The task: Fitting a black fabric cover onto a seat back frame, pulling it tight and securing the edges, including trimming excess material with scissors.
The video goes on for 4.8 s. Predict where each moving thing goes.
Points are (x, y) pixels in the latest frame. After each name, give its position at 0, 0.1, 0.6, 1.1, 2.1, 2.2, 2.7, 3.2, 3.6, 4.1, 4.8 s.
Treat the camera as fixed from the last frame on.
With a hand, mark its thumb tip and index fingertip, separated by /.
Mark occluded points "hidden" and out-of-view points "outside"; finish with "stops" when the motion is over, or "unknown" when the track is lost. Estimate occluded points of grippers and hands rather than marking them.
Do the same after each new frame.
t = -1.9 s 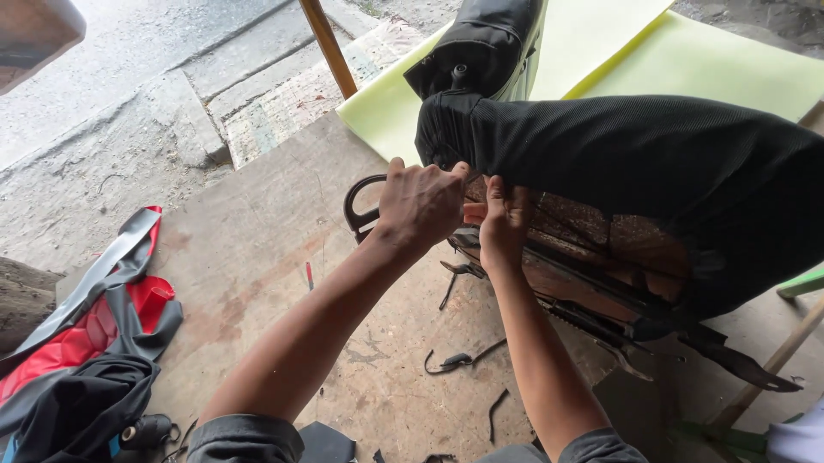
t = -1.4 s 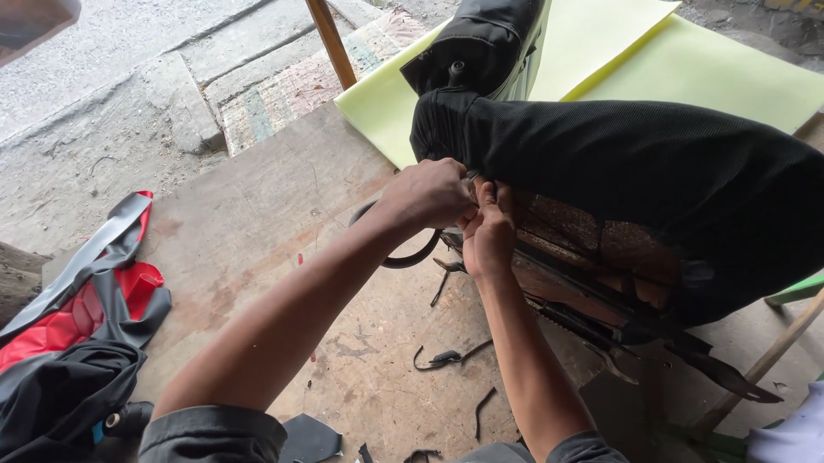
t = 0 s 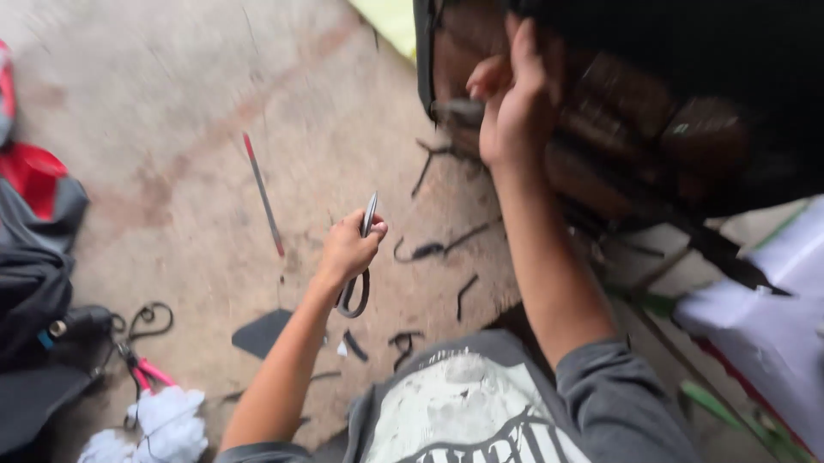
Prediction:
scissors with dark red and grey handles: (362, 257) (364, 284) (383, 271) (405, 162) (390, 80) (382, 80) (396, 72) (394, 72) (406, 32) (341, 210) (371, 322)
thin black cord: (448, 247) (448, 247) (448, 247) (448, 143) (517, 25) (517, 33) (508, 32) (503, 41) (510, 35) (518, 26) (536, 29)
left hand: (380, 226)/(381, 230) (378, 251)/(378, 257) (402, 249)/(398, 246) (426, 127)/(438, 113) (494, 30)/outside (494, 47)/(486, 23) (503, 39)/(504, 13) (504, 39)/(500, 21) (498, 42)/(496, 40) (390, 160)/(385, 171) (385, 292)/(375, 281)
right hand: (526, 30)/(513, 24) (526, 29)/(523, 18) (530, 42)/(514, 53) (537, 16)/(519, 14) (521, 24)/(514, 38) (522, 26)/(515, 43) (518, 28)/(509, 39) (517, 28)/(507, 42) (525, 22)/(511, 27) (515, 25)/(514, 29) (510, 27)/(521, 38)

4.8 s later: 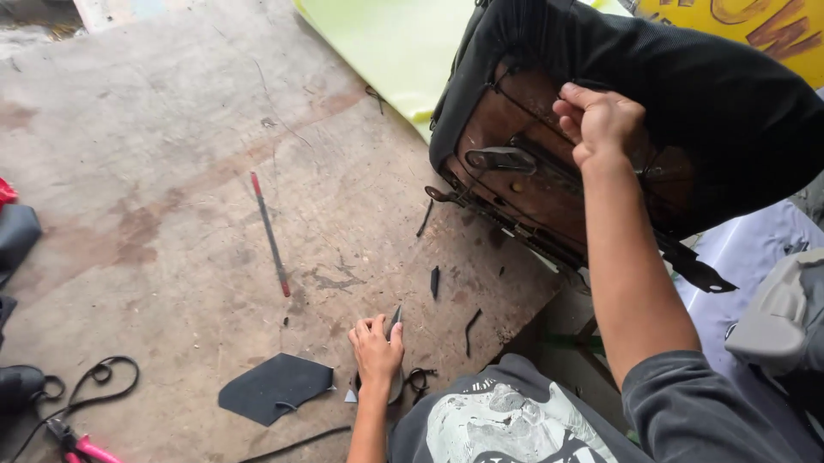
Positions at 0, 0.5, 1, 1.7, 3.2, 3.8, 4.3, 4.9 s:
scissors with dark red and grey handles: (385, 356) (404, 352) stops
thin black cord: (566, 93) (558, 118) (546, 86) (555, 104) (580, 138) (579, 117) (562, 120) (570, 100)
left hand: (396, 326)/(382, 316) (435, 260)/(429, 249) (544, 105)/(545, 100) (557, 104)/(553, 102) (574, 102)/(591, 101) (583, 98)/(583, 99) (563, 145)/(560, 146) (563, 103)/(567, 109)
right hand: (563, 85)/(571, 92) (586, 87)/(586, 99) (564, 83)/(556, 92) (549, 123)/(547, 123) (599, 98)/(592, 99) (577, 109)/(568, 113) (558, 131)/(554, 130) (573, 95)/(570, 92)

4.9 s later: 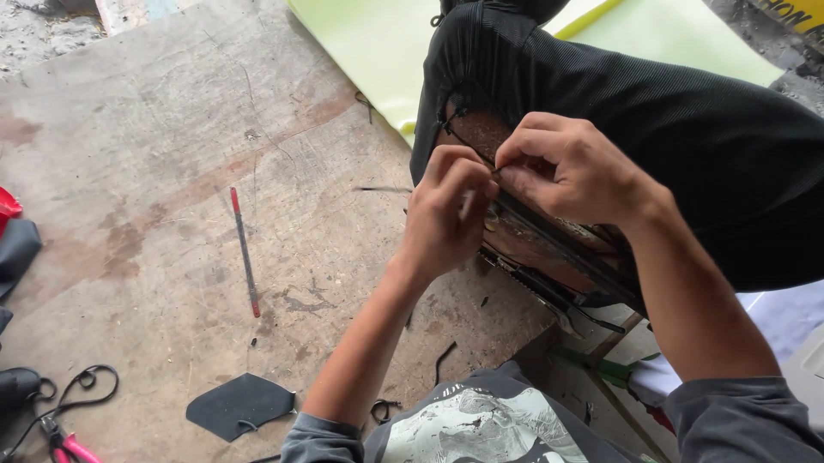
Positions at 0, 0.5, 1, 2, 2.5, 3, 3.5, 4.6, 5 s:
thin black cord: (496, 174) (519, 170) (517, 162) (528, 172) (518, 168) (515, 167) (526, 170) (517, 192) (520, 161)
left hand: (486, 178)/(489, 186) (521, 175)/(518, 168) (512, 181)/(519, 173) (514, 196)/(528, 188) (508, 189)/(516, 181) (508, 187)/(519, 186) (514, 188)/(521, 186) (481, 183)/(484, 208) (514, 152)/(503, 163)
right hand: (501, 167)/(497, 163) (523, 151)/(521, 152) (514, 177)/(514, 167) (518, 192)/(515, 187) (511, 184)/(507, 180) (511, 184)/(506, 176) (528, 186)/(523, 184) (531, 179)/(538, 177) (563, 110)/(563, 71)

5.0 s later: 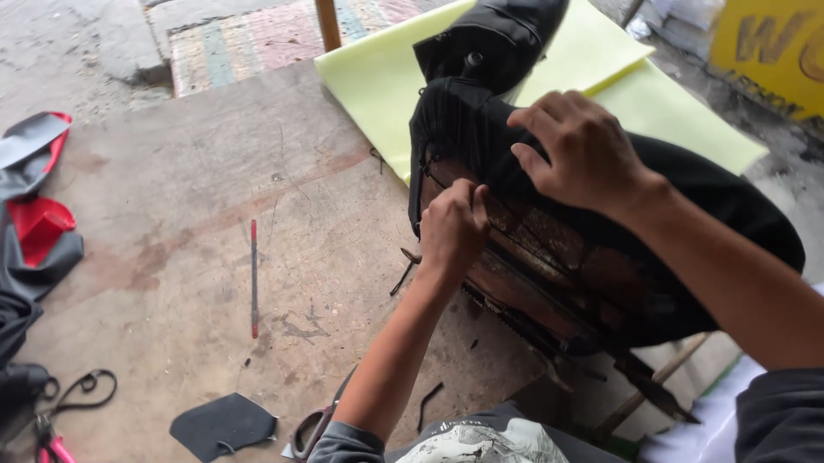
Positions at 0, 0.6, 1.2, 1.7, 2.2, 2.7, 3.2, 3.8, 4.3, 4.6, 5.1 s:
thin black cord: (487, 195) (487, 191) hidden hidden hidden (413, 228) (395, 239) (457, 231) (480, 218) (501, 227) (511, 221)
left hand: (481, 187)/(473, 198) (481, 188)/(471, 221) (465, 204)/(459, 229) (467, 220)/(468, 235) (456, 205)/(459, 220) (401, 235)/(407, 235) (403, 258)/(401, 258) (445, 249)/(444, 270) (501, 232)/(494, 229) (508, 233)/(508, 238) (517, 223)/(512, 228)
right hand: (515, 153)/(513, 123) (493, 186)/(485, 110) (494, 227)/(457, 194) (514, 219)/(463, 220) (497, 205)/(475, 192) (440, 239)/(436, 233) (476, 188)/(470, 190) (474, 188)/(489, 184) (484, 185)/(488, 191) (485, 187)/(497, 183) (499, 176)/(501, 185)

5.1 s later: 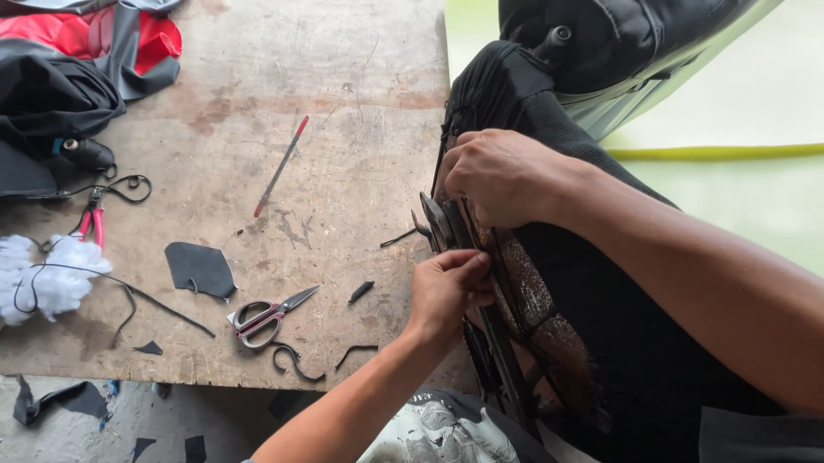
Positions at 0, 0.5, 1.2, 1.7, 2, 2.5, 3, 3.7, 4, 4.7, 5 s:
thin black cord: (487, 248) (465, 241) (436, 190) (445, 205) (450, 213) (464, 220) (450, 248) (423, 254) (404, 220) (382, 181) (437, 192)
left hand: (489, 254)/(486, 256) (472, 255)/(478, 256) (416, 178)/(427, 186) (498, 127)/(495, 157) (431, 205)/(421, 225) (452, 223)/(448, 234) (433, 253)/(439, 255) (402, 272)/(384, 300) (371, 169)/(338, 205) (317, 151)/(332, 159) (445, 151)/(422, 123)
right hand: (479, 194)/(479, 204) (476, 201)/(482, 207) (484, 201)/(469, 163) (482, 215)/(462, 108) (471, 194)/(466, 93) (486, 218)/(579, 152) (451, 216)/(442, 195) (446, 216)/(449, 205) (447, 205)/(444, 201) (446, 196)/(444, 202) (444, 195)/(447, 205)

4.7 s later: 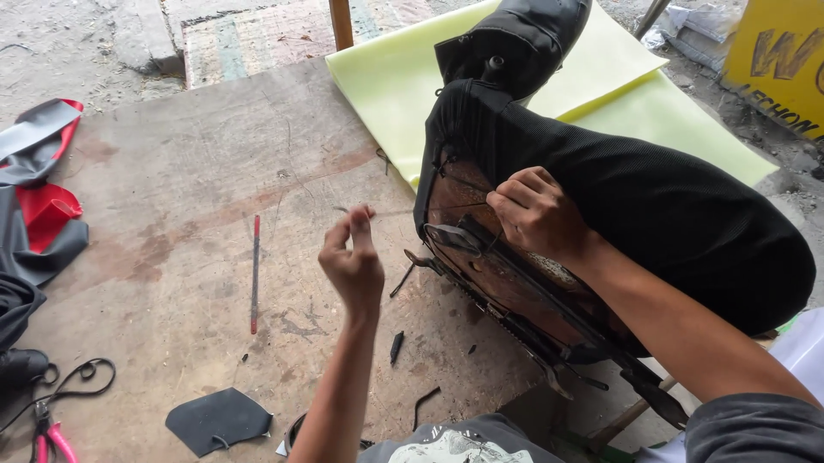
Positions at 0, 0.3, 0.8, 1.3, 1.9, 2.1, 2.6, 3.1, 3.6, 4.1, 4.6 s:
thin black cord: (431, 210) (488, 195) (490, 205) (486, 208) (480, 222) (484, 248) (499, 268) (501, 233) (489, 229) stops
left hand: (364, 211)/(373, 214) (481, 161)/(453, 148) (489, 182)/(492, 178) (479, 198)/(484, 193) (461, 257)/(477, 259) (499, 282)/(515, 279) (532, 319)/(543, 320) (573, 312)/(573, 307) (563, 328)/(562, 319) (581, 334)/(565, 324) (573, 335)/(572, 317)
right hand: (492, 197)/(490, 202) (496, 194)/(497, 203) (498, 195)/(501, 208) (496, 194)/(497, 207) (491, 194)/(497, 209) (485, 195)/(497, 210) (485, 203)/(483, 211) (564, 318)/(556, 311) (571, 327)/(559, 335) (578, 320)/(567, 331) (565, 325)/(550, 329)

